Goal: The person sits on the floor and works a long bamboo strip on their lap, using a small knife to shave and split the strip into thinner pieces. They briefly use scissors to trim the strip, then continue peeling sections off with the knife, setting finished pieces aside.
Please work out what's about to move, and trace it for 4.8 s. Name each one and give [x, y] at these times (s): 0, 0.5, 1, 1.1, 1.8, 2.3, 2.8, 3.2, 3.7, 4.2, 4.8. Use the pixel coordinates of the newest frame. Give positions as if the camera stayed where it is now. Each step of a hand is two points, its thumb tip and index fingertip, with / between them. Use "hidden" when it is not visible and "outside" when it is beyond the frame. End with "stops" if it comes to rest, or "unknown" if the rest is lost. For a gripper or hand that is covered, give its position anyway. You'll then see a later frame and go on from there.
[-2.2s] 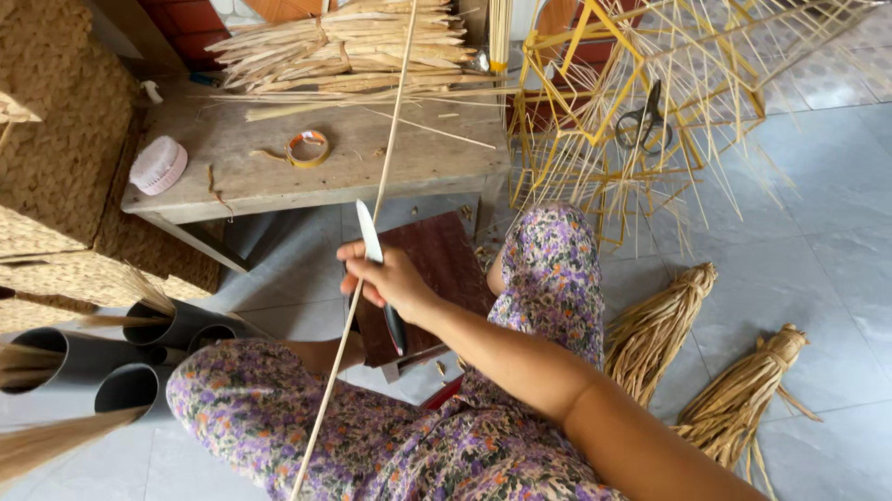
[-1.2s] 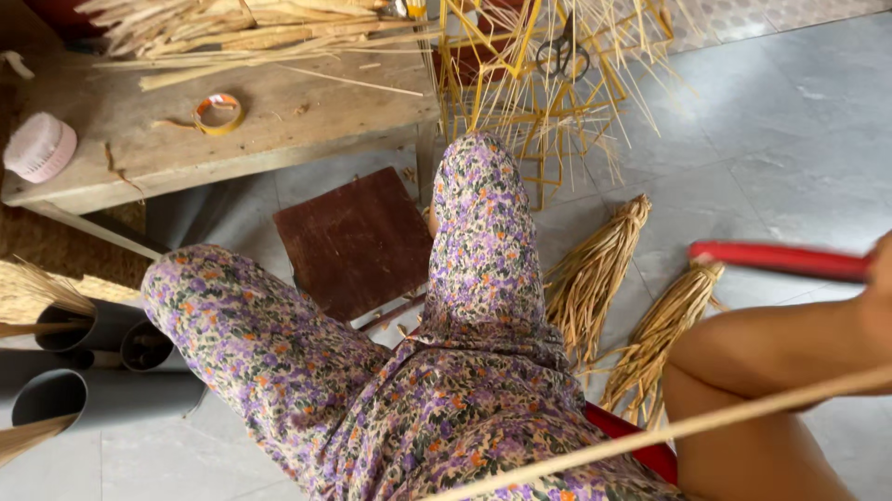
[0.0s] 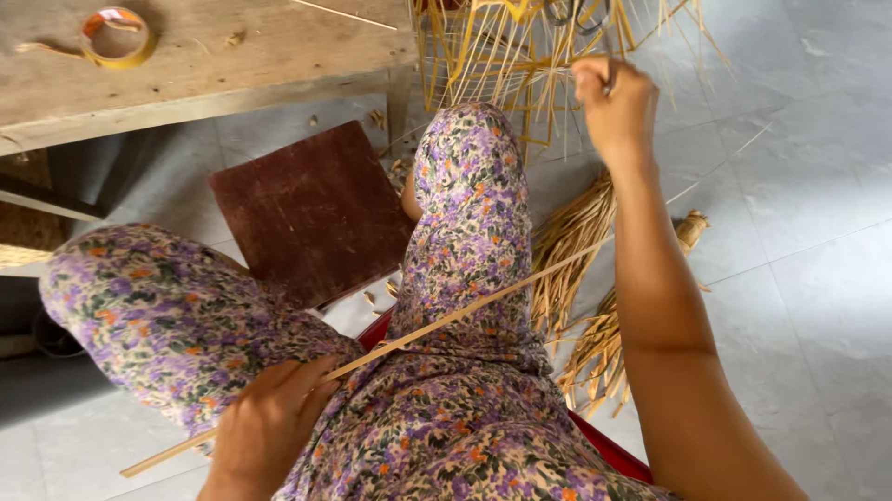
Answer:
long bamboo strip: [474, 305] [460, 310] [468, 305] [469, 310] [460, 329] [417, 304] [418, 273] [475, 255] [500, 233] [456, 262] [440, 217]
small knife with black and red handle: [610, 77] [592, 61] [654, 100] [669, 141] [438, 63] [402, 85] [409, 241] [517, 250] [509, 260] [488, 259] [422, 337]
large metal scissors: [574, 11] outside [614, 16] [628, 48] [362, 29] [342, 30] [352, 51] stops
left hand: [328, 387]/[321, 365] [320, 370]/[315, 354] [335, 349]/[330, 335] [339, 352]/[334, 341] [327, 374]/[319, 366] [295, 363]/[289, 362] [330, 333]/[325, 322] [389, 469]/[386, 406] [313, 344]/[322, 294] [325, 281]/[327, 245] [224, 247]/[248, 209]
right hand: [582, 61]/[570, 58] outside [648, 42]/[644, 45] [669, 82]/[664, 87] [390, 4]/[387, 17] [365, 9]/[366, 29] [425, 251]/[416, 219] [479, 259]/[488, 250] [478, 271]/[478, 236] [460, 269]/[449, 247] [408, 338]/[386, 296]

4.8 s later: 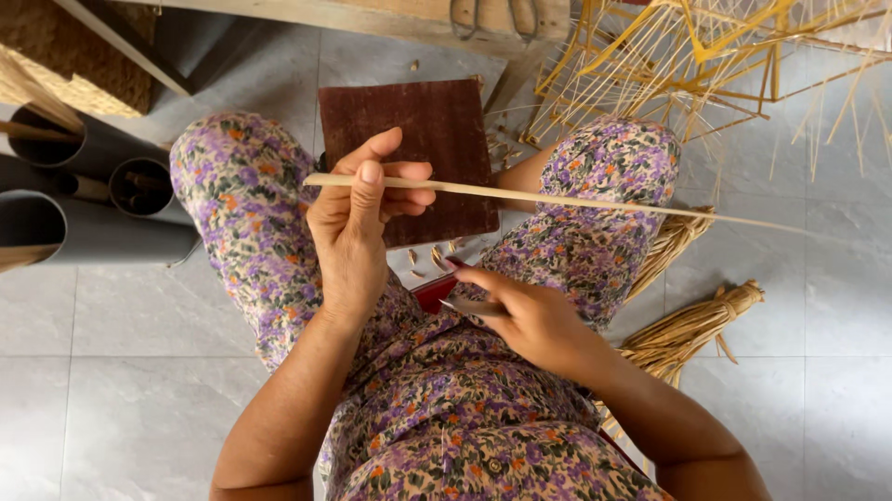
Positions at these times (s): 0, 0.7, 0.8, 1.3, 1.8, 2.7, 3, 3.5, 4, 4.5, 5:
long bamboo strip: [585, 203] [556, 164] [551, 170] [546, 163] [524, 218] [459, 309] [449, 304] [445, 306] [458, 308] [460, 303] [469, 299]
small knife with black and red handle: [488, 309] [430, 168] stops
large metal scissors: [493, 13] [493, 13] [493, 13] outside [477, 235] [564, 148] [538, 150] [529, 154] [549, 168] [551, 180] [554, 183]
left hand: [372, 169]/[395, 138] [371, 148]/[401, 146] [380, 152]/[409, 150] [368, 146]/[390, 131] [307, 121]/[321, 87] [427, 182]/[471, 177] [427, 186]/[470, 184] [422, 189]/[463, 193] [448, 198]/[489, 198] [455, 205]/[494, 207] [470, 210]/[508, 212]
right hand: [478, 306]/[470, 261] [419, 83]/[417, 41] [446, 26]/outside [488, 26]/outside [469, 260]/[463, 196] [578, 230]/[539, 108] [550, 231]/[507, 111] [537, 186]/[498, 130] [578, 175]/[533, 144] [597, 166]/[542, 145] [600, 179]/[541, 148]

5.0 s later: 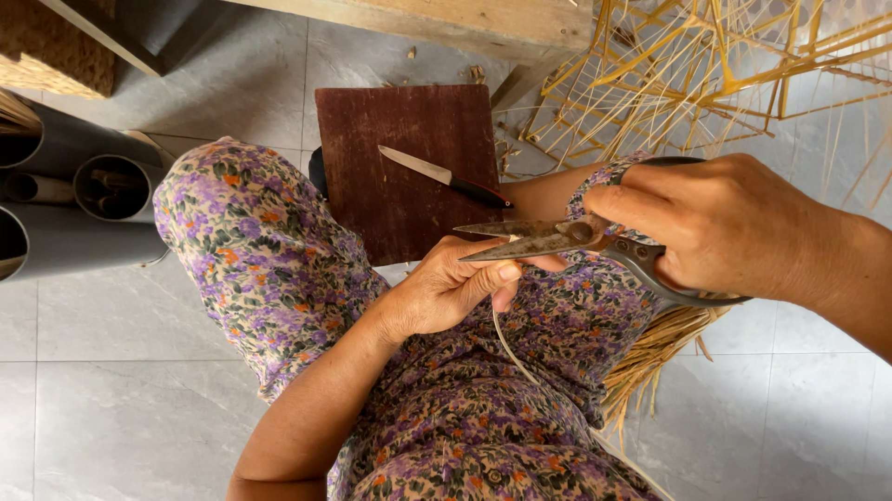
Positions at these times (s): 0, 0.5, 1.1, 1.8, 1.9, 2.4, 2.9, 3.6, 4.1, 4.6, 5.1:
long bamboo strip: [516, 362] [518, 358] [514, 354] [535, 333] [530, 327] [510, 296] [511, 306] [522, 326] [525, 287] [461, 224] [459, 304]
small knife with black and red handle: [446, 177] [446, 177] [446, 177] [446, 177] [446, 177] [446, 177] [440, 165] [482, 222] [456, 157] [429, 151] [417, 163]
large metal scissors: [606, 238] [604, 237] [587, 236] [518, 59] [500, 18] outside outside stops
red plastic stool: [454, 305] [454, 305] [454, 305] [454, 305] [454, 305] [454, 305] [454, 305] [454, 305] [463, 281] [447, 322] [437, 290]
left hand: [520, 269]/[555, 264] [520, 266]/[554, 264] [515, 265]/[548, 263] [482, 225]/[499, 224] [468, 218]/[486, 222] [465, 216]/[479, 215] [476, 205]/[488, 197] [409, 190]/[406, 162] [466, 310]/[449, 307] [436, 351]/[434, 334] [431, 329]/[427, 317]
right hand: [654, 235]/[598, 204] [607, 269]/[599, 210] [585, 282]/[587, 214] [505, 92]/[519, 41] [492, 42]/outside [464, 4]/outside [441, 177]/[436, 159] [470, 241]/[467, 239] [443, 173]/[438, 177] [412, 160]/[407, 165] [399, 173]/[395, 176]

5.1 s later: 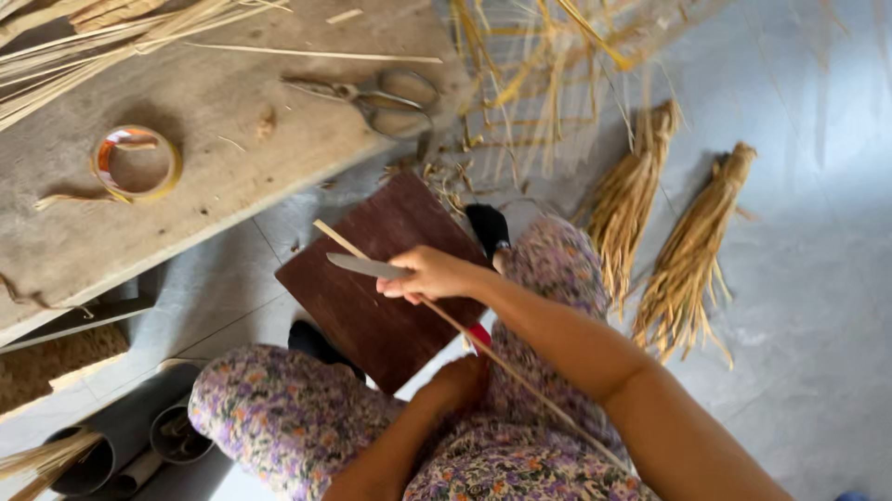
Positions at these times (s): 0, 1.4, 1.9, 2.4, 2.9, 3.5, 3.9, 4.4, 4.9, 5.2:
long bamboo strip: [502, 365] [492, 369] [608, 383] [657, 481] outside outside [660, 482] [661, 490] [584, 465] [586, 460]
small knife with black and red handle: [394, 273] [516, 435] [508, 423] [547, 445] outside outside outside outside outside outside
left hand: [492, 376]/[483, 363] outside [415, 500]/[411, 489] outside outside outside outside outside outside outside
right hand: [387, 292]/[385, 292] [517, 452]/[489, 430] [507, 416]/[470, 385] [549, 445]/[510, 422] outside outside outside outside outside outside

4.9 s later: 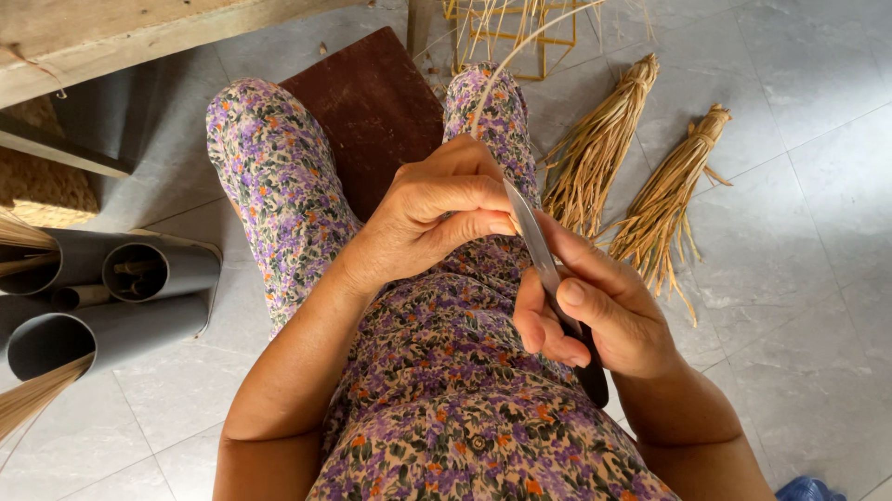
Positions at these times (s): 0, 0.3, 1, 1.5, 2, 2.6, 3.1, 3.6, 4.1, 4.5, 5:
small knife with black and red handle: [553, 285] [557, 286] [564, 293] [564, 292] [566, 294] [570, 297] [570, 298] [569, 300] [569, 298] [556, 288] [553, 288]
left hand: [511, 232]/[520, 212] [518, 233]/[527, 211] [521, 247]/[530, 230] [524, 247]/[529, 227] [520, 254]/[530, 245] [525, 250]/[538, 241] [523, 250]/[538, 237] [526, 253]/[537, 244] [529, 264]/[539, 255] [521, 260]/[531, 257] [507, 228]/[522, 223]
right hand: [573, 281]/[521, 208] [577, 284]/[532, 214] [584, 297]/[544, 231] [583, 299]/[546, 233] [583, 300]/[540, 238] [596, 305]/[543, 235] [592, 303]/[544, 234] [590, 304]/[549, 239] [594, 302]/[557, 245] [578, 295]/[542, 246] [568, 289]/[524, 220]

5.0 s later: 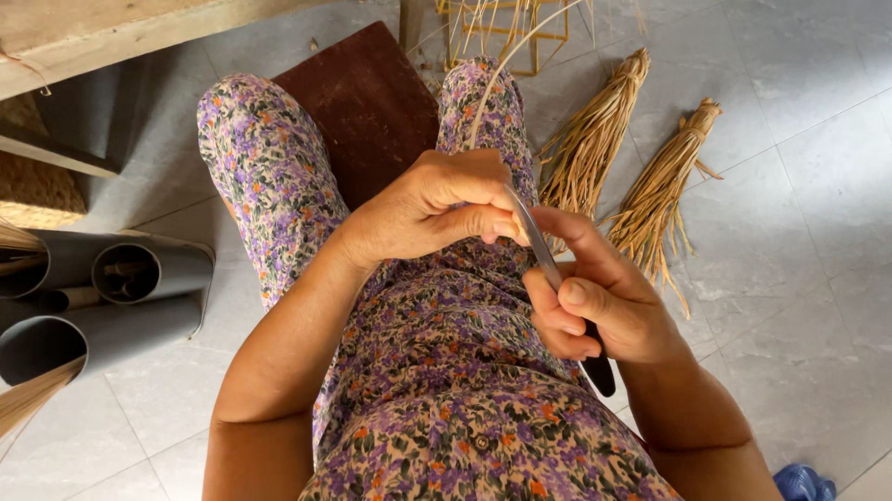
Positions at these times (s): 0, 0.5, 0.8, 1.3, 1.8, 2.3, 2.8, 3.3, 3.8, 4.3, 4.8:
long bamboo strip: [506, 58] [506, 60] [503, 61] [557, 82] [548, 77] [542, 78] [548, 80] [545, 94] [538, 102] [554, 108] [536, 122]
small knife with black and red handle: [556, 284] [548, 279] [536, 258] [519, 268] [493, 262] [496, 257] [521, 249] [583, 285] [556, 264] [499, 265] [483, 270]
left hand: [510, 224]/[525, 218] [506, 233]/[518, 224] [510, 217]/[519, 212] [504, 206]/[511, 187] [487, 212]/[492, 180] [490, 198]/[493, 171] [500, 212]/[500, 196] [535, 249]/[538, 240] [524, 242]/[534, 234] [472, 255]/[472, 220] [465, 270]/[467, 237]
right hand: [572, 285]/[526, 216] [566, 273]/[528, 234] [548, 256]/[524, 213] [521, 276]/[507, 205] [494, 272]/[481, 215] [495, 267]/[482, 209] [530, 248]/[506, 200] [608, 277]/[550, 238] [573, 257]/[546, 243] [500, 278]/[499, 223] [480, 288]/[487, 235]

